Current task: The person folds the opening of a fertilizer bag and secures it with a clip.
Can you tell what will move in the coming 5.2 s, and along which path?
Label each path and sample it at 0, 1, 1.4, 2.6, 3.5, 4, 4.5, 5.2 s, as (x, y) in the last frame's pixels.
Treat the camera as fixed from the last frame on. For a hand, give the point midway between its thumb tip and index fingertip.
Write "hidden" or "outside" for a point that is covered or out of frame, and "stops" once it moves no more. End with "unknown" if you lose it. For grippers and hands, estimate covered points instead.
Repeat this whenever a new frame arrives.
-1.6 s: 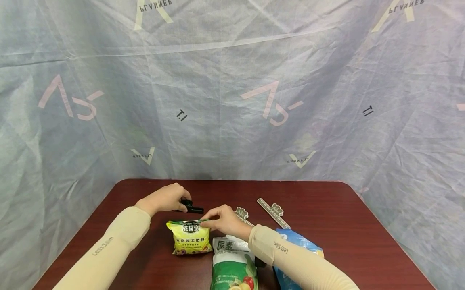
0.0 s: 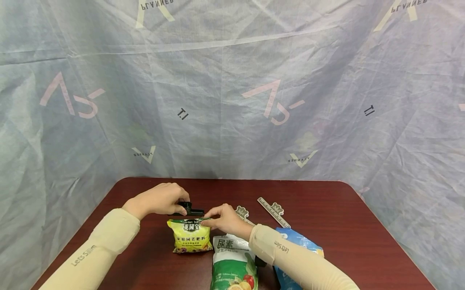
black bag clip: (186, 210) (185, 213) (185, 212) (186, 214) (186, 215) (189, 217) stops

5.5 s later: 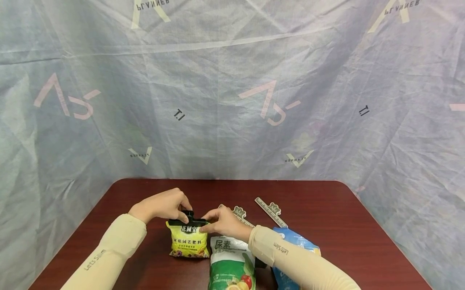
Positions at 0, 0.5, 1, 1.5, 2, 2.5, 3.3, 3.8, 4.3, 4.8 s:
black bag clip: (187, 221) (187, 220) (187, 221) (187, 221) (187, 221) (186, 220) (187, 222) (184, 228) (179, 233) (169, 237)
yellow fertilizer bag: (189, 241) (189, 241) (189, 241) (189, 241) (189, 241) (189, 241) (187, 246) (182, 255) (176, 262) (166, 268)
left hand: (190, 219) (191, 220) (193, 212) (181, 210) (176, 221) (177, 222) (176, 223) (173, 228) (168, 233) (159, 237)
right hand: (199, 229) (199, 229) (199, 229) (199, 229) (199, 229) (200, 228) (200, 230) (196, 234) (190, 240) (179, 246)

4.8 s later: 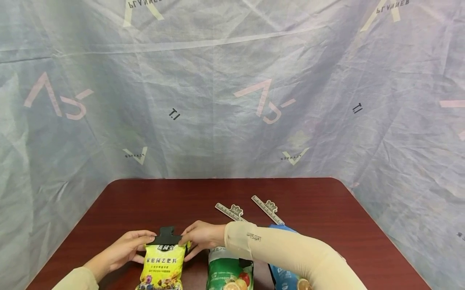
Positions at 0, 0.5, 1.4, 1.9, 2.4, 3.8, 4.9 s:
black bag clip: (166, 238) (159, 246) (162, 249) (163, 249) (174, 251) stops
yellow fertilizer bag: (163, 268) (155, 274) (156, 273) (157, 272) (161, 274) stops
left hand: (156, 238) (148, 245) (148, 249) (148, 248) (145, 247) (177, 218) (213, 223)
right hand: (177, 246) (165, 255) (162, 255) (164, 251) (167, 244) (217, 216) (237, 220)

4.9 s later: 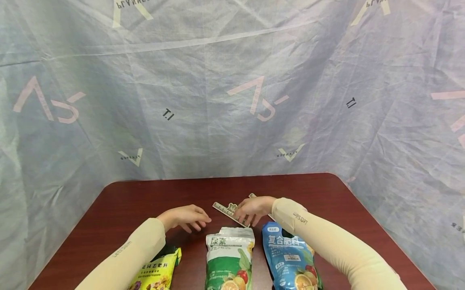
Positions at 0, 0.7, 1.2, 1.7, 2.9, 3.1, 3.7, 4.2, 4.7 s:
green and white fertilizer bag: (230, 263) (230, 263) (230, 263) (229, 261) (229, 261) (229, 261) (228, 259) (228, 255) (229, 251)
left hand: (210, 222) (217, 225) (218, 229) (220, 230) (218, 233) (217, 233) (215, 231) (215, 226) (214, 220)
right hand: (234, 218) (236, 228) (236, 228) (235, 227) (243, 230) (243, 229) (242, 226) (242, 219) (242, 215)

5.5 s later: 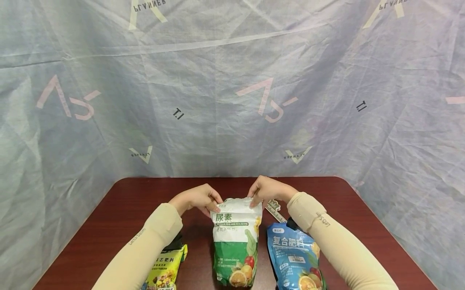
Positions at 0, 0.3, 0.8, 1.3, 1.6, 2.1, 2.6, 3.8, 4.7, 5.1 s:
green and white fertilizer bag: (236, 242) (237, 240) (239, 236) (239, 230) (239, 227) stops
left hand: (221, 211) (223, 208) (223, 205) (224, 204) (225, 203) (225, 201) (224, 203) stops
right hand: (250, 206) (251, 202) (251, 199) (252, 196) (253, 194) (253, 193) (253, 196) (256, 194) (254, 211) (252, 211)

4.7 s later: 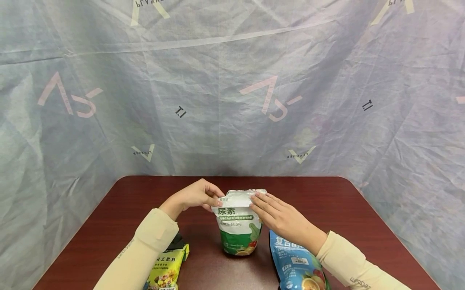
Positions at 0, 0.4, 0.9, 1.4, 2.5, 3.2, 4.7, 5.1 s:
left hand: (225, 204) (224, 204) (224, 205) (224, 206) (231, 201) (237, 211) (232, 214) (233, 213)

